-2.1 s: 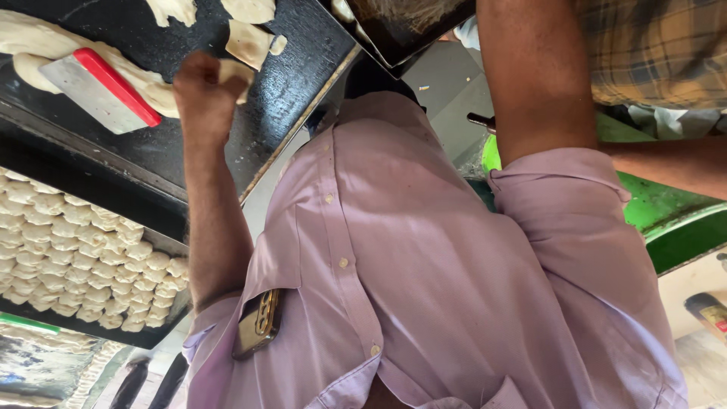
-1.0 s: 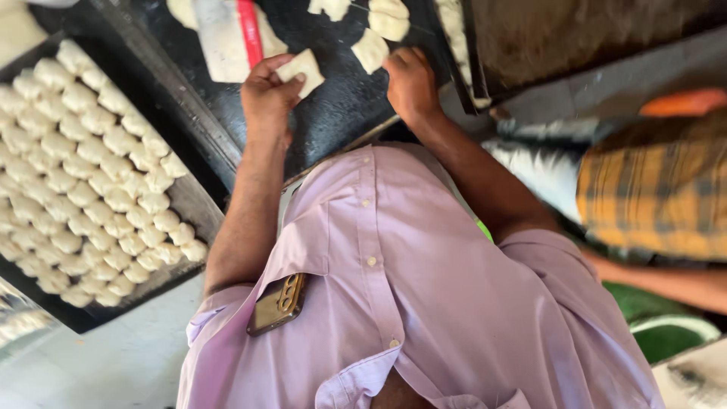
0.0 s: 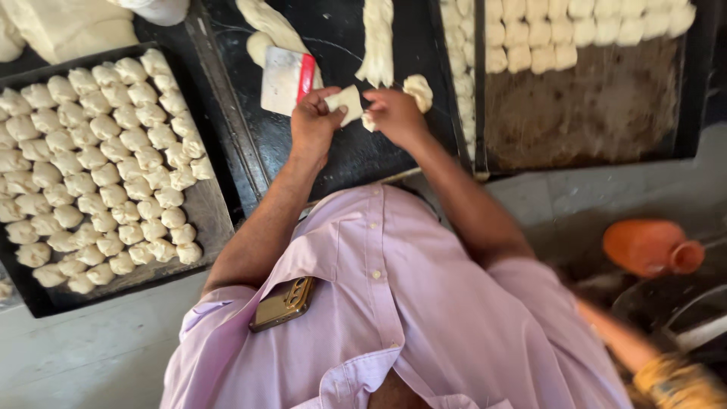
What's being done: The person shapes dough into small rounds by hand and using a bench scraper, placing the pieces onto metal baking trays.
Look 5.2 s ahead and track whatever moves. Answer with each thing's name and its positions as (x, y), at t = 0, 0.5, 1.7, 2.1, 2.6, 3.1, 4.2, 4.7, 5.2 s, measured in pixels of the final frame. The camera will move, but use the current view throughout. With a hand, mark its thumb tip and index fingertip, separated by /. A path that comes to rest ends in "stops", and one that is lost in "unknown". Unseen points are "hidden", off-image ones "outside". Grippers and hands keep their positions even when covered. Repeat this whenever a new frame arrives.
small dough piece: (345, 105) (366, 126) (352, 120) (363, 113) (383, 107) (601, 65) hidden hidden hidden
small dough piece: (399, 120) (399, 120) (399, 120) (399, 120) (399, 120) (399, 120) (387, 141) (346, 118) (354, 114)
left hand: (347, 109)/(340, 92) (365, 128)/(359, 104) (356, 121)/(351, 119) (359, 128)/(356, 90) (374, 114)/(382, 97) (373, 117)/(376, 108) (368, 140)/(362, 119) (348, 118)/(341, 109) (352, 118)/(342, 106)
right hand: (373, 114)/(367, 97) (369, 117)/(375, 104) (422, 112)/(397, 118) (371, 103)/(377, 100) (388, 124)/(392, 109) (601, 74)/(625, 66) (390, 141)/(389, 131) (391, 86)/(384, 82) (392, 86)/(389, 80)

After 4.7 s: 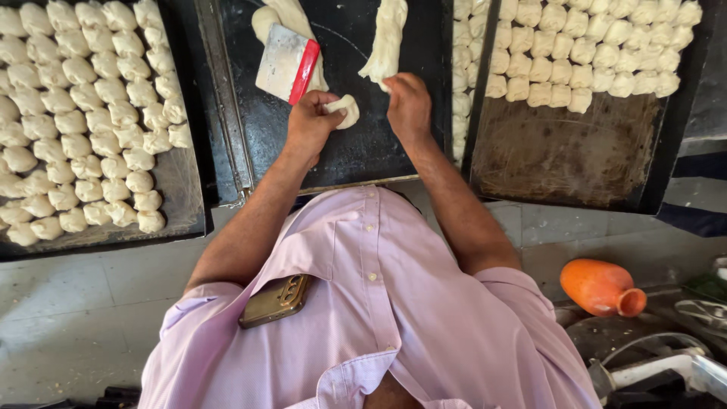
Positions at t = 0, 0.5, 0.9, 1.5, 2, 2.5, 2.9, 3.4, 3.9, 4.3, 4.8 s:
small dough piece: (343, 110) (350, 109) (366, 111) (372, 101) (375, 103) (359, 99) (361, 104) (380, 104) (612, 96) hidden hidden
left hand: (346, 112)/(339, 101) (350, 112)/(341, 98) (359, 112)/(357, 100) (378, 106)/(384, 88) (384, 116)/(383, 93) (361, 119)/(362, 82) (371, 109)/(368, 85) (378, 110)/(395, 96) (376, 106)/(381, 97) (378, 109)/(382, 99) (363, 114)/(365, 106)
right hand: (393, 87)/(388, 81) (393, 86)/(391, 80) (374, 122)/(374, 103) (387, 119)/(389, 111) (383, 102)/(389, 94) (406, 94)/(391, 100) (383, 101)/(388, 97) (391, 117)/(401, 101) (644, 107)/(663, 107) (647, 105)/(640, 110) (435, 103)/(430, 77)

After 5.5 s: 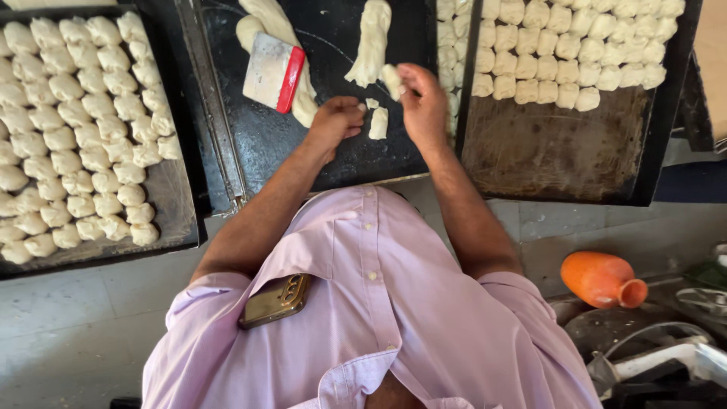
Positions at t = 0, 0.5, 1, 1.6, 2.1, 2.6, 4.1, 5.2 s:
small dough piece: (392, 81) (315, 100) (319, 104) (335, 105) (342, 108) (352, 104) (517, 100) hidden
small dough piece: (378, 123) (399, 115) (413, 84) (413, 84) (413, 84) (413, 84) (413, 84) (408, 75)
left hand: (364, 108)/(362, 100) (322, 99)/(317, 95) (324, 109)/(320, 91) (335, 107)/(330, 94) (339, 107)/(339, 95) (350, 106)/(357, 90) (362, 113)/(367, 103) (361, 114)/(363, 107)
right hand: (394, 90)/(394, 72) (397, 118)/(398, 101) (375, 84)/(370, 74) (365, 87)/(361, 80) (357, 109)/(357, 90) (364, 120)/(359, 112) (517, 108)/(533, 93) (417, 81)/(412, 61)

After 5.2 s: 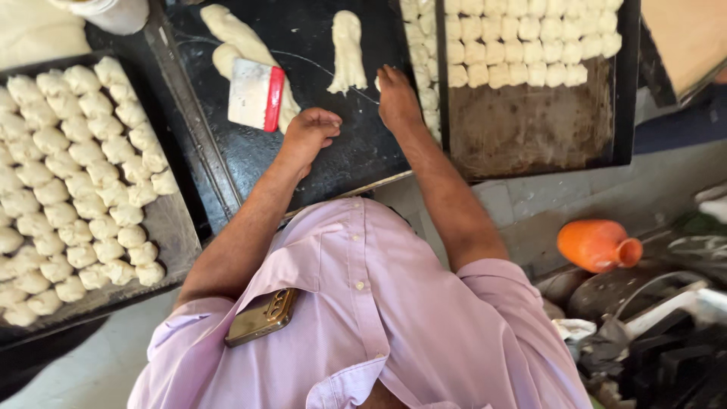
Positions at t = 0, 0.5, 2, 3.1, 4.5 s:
small dough piece: (379, 83) (305, 123) (338, 126) (330, 121) (631, 62)
left hand: (336, 128)/(337, 120) (302, 121)/(300, 114) (336, 128)/(333, 107) (329, 139)/(328, 111) (345, 126)/(347, 116)
right hand: (388, 89)/(380, 69) (344, 106)/(338, 96) (349, 143)/(349, 134) (385, 97)/(374, 96) (649, 80)/(667, 79)

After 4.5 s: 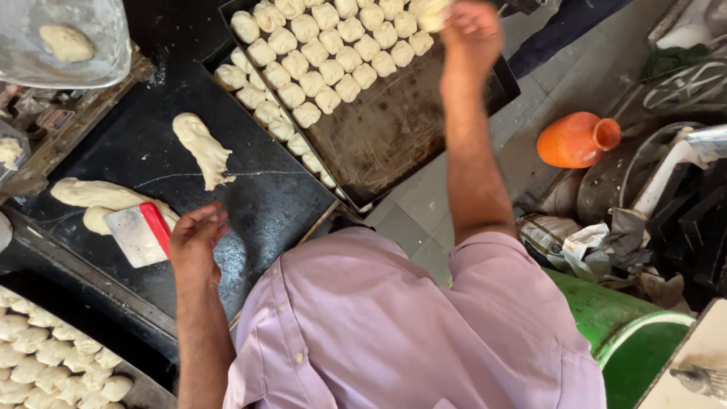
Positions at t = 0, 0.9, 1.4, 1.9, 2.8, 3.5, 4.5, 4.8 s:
bench scraper with red handle: (139, 234) (137, 238) (166, 221) (180, 167) stops
long dough strip: (114, 197) (114, 197) (114, 197) (133, 216) (189, 231) (237, 230) (255, 201) (244, 203)
left hand: (214, 219)/(211, 209) (153, 250)/(127, 260) (164, 252)/(172, 254) (178, 256)/(176, 261) (131, 328)/(118, 313) (196, 281)/(196, 268) (189, 272)/(184, 262) (163, 282)/(152, 281)
right hand: (444, 25)/(455, 18) (219, 215)/(215, 209) (175, 217)/(171, 204) (76, 210)/(51, 199) (190, 208)/(177, 174) (270, 223)/(245, 219) (233, 270)/(205, 276) (192, 236)/(178, 234)

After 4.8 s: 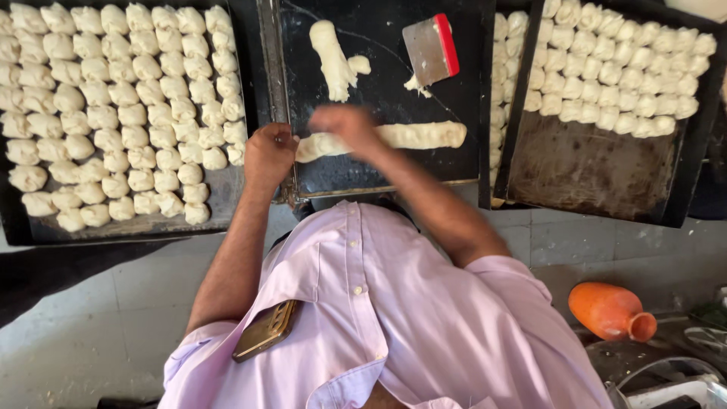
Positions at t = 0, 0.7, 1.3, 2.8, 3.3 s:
bench scraper with red handle: (431, 50) (309, 130) (363, 130) (297, 96) (285, 78)
long dough strip: (386, 137) (306, 152) (350, 140) hidden hidden
small dough piece: hidden hidden (291, 148) (280, 160) (283, 156)
left hand: (294, 140)/(286, 131) (264, 141)/(257, 136) (287, 140)/(281, 134) (276, 153)/(275, 141) (278, 150)/(278, 143)
right hand: (334, 126)/(325, 115) (319, 133)/(323, 108) (372, 137)/(384, 108) (322, 83)/(323, 64) (361, 88)/(362, 71)

